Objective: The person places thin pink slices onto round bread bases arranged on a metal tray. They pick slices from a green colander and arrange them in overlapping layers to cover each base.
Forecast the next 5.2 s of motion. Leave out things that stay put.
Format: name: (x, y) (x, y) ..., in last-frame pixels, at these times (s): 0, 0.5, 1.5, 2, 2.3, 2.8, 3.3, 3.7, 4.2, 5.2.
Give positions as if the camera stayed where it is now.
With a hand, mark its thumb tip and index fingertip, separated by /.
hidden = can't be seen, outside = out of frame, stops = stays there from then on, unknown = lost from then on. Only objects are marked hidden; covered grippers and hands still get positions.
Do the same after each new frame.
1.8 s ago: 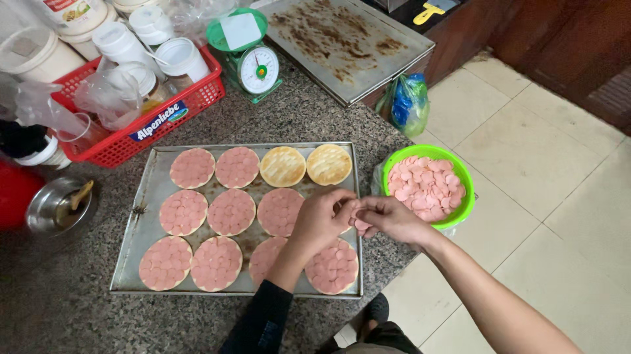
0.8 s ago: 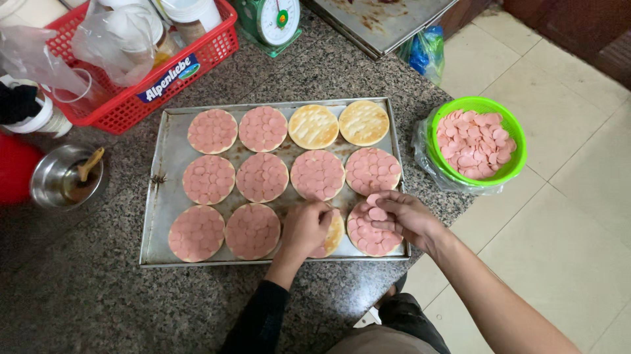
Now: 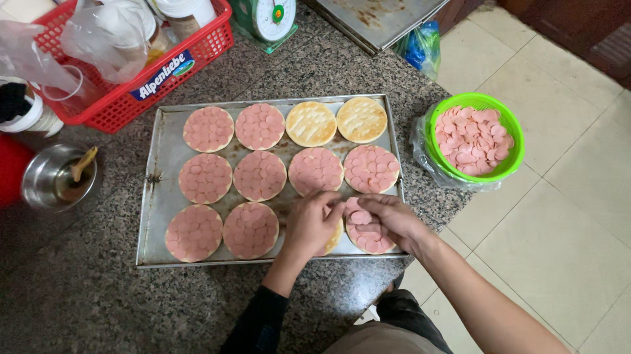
handful of thin pink slices: (358, 212) (365, 209) (364, 216) (356, 219) (365, 218) (366, 223) (356, 222) (368, 213) (366, 220) (360, 223)
left hand: (343, 205)/(337, 199) (329, 201)/(323, 202) (338, 214)/(330, 216) (321, 214)/(316, 215) (334, 232)/(332, 229) (333, 229)/(327, 228) (341, 220)/(334, 222) (325, 234)/(321, 234) (329, 238)/(320, 238) (322, 252)/(320, 250)
right hand: (363, 201)/(352, 200) (371, 196)/(361, 192) (367, 206)/(356, 206) (358, 217)/(349, 208) (365, 217)/(359, 212) (368, 217)/(359, 215) (358, 212)/(348, 213) (372, 202)/(361, 207) (362, 213)/(357, 213) (356, 222)/(355, 214)

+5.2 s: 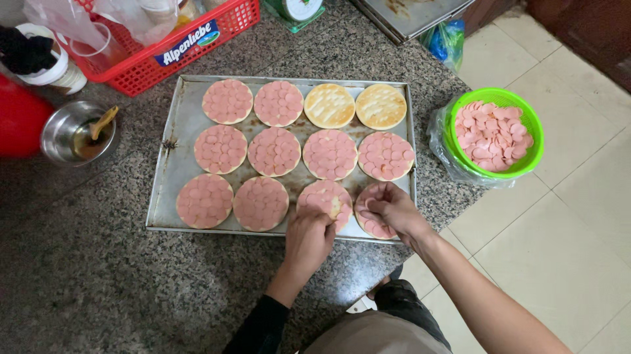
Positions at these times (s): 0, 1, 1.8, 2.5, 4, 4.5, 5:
handful of thin pink slices: hidden hidden hidden hidden (434, 160) (385, 184) (366, 195)
left hand: (334, 227)/(331, 225) (327, 192)/(323, 191) (344, 186)/(336, 188) (459, 153)/(447, 156) (411, 166)/(401, 167) (338, 203)/(333, 199) (333, 204)/(324, 209)
right hand: (368, 202)/(368, 195) (380, 185)/(369, 185) (407, 177)/(397, 178) (509, 163)/(504, 145) (442, 159)/(432, 161) (388, 187)/(382, 184) (371, 195)/(366, 195)

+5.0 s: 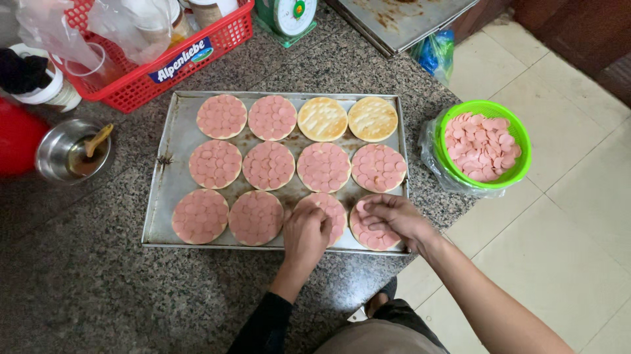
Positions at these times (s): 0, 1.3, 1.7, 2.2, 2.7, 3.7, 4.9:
metal tray of round bread bases: (282, 167) (282, 167) (282, 167) (282, 167) (299, 165) (287, 192) (313, 159)
left hand: (330, 216)/(322, 222) (320, 213)/(313, 218) (380, 166)/(373, 167) (443, 155)/(437, 151) (319, 230)/(310, 241) (234, 251)/(234, 248) (230, 160)/(239, 155)
right hand: (369, 207)/(363, 207) (383, 203)/(372, 206) (493, 180)/(482, 176) (524, 157)/(512, 159) (423, 193)/(429, 184) (361, 297)/(370, 287) (437, 215)/(432, 229)

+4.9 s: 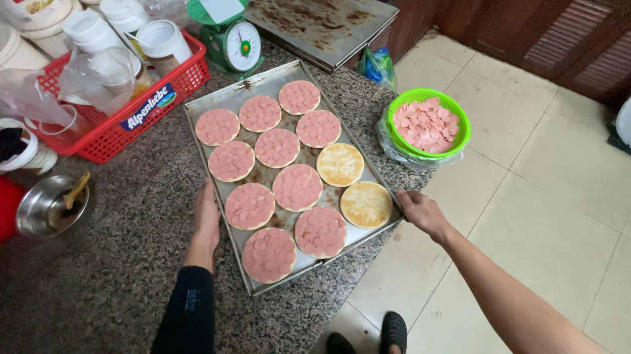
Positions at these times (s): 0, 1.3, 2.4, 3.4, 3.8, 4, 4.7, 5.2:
metal tray of round bread bases: (283, 170) (317, 152) (301, 164) (286, 165) stops
handful of thin pink slices: hidden hidden (373, 136) (360, 152) stops
left hand: (207, 183)/(215, 180) (415, 135)/(398, 121) (233, 180)/(223, 178) (342, 143)/(342, 134) (357, 146)/(356, 143) (357, 146)/(351, 145) (339, 131)/(335, 135) (334, 135)/(330, 139)
right hand: (399, 189)/(401, 206) (429, 131)/(424, 101) (370, 136)/(366, 139) (369, 148)/(358, 149) stops

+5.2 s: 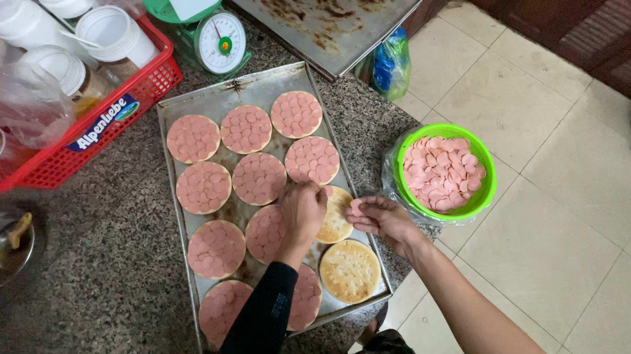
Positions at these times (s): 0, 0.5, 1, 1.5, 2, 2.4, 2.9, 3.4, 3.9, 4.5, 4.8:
handful of thin pink slices: (356, 206) (342, 210) (357, 207) (353, 208) hidden hidden hidden hidden hidden hidden hidden
left hand: (323, 189)/(317, 193) (331, 204)/(327, 207) (330, 200)/(323, 204) (330, 198)/(323, 201) (331, 206)/(325, 208) (335, 212)/(329, 214) (328, 209)/(321, 214) (373, 201)/(364, 203) (425, 216)/(419, 211) (423, 221)/(415, 216) (421, 214)/(413, 209)
right hand: (363, 206)/(355, 204) (349, 211)/(342, 206) (360, 207)/(355, 203) (361, 205)/(353, 205) (358, 203)/(346, 207) (376, 198)/(364, 202) (376, 205)/(364, 211) (487, 200)/(480, 199) (469, 213)/(451, 200) (464, 199)/(461, 193) (466, 178)/(459, 173)

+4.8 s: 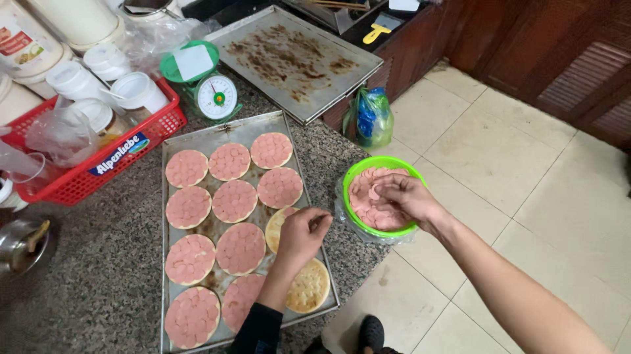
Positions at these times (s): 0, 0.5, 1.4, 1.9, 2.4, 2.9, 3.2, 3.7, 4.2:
handful of thin pink slices: (383, 191) (306, 213) (310, 229) (299, 234) hidden hidden hidden hidden hidden
left hand: (331, 217)/(327, 215) (298, 212)/(295, 206) (277, 236)/(272, 239) (274, 231)/(271, 233) (264, 238)/(262, 241) (281, 246)/(274, 250) (273, 235)/(264, 243) (329, 206)/(320, 212) (344, 212)/(337, 213)
right hand: (378, 191)/(374, 188) (309, 224)/(303, 217) (314, 230)/(310, 230) (308, 231)/(300, 232) (309, 229)/(302, 231) (317, 229)/(310, 232) (344, 216)/(338, 219) (407, 201)/(404, 184) (397, 202)/(388, 190)

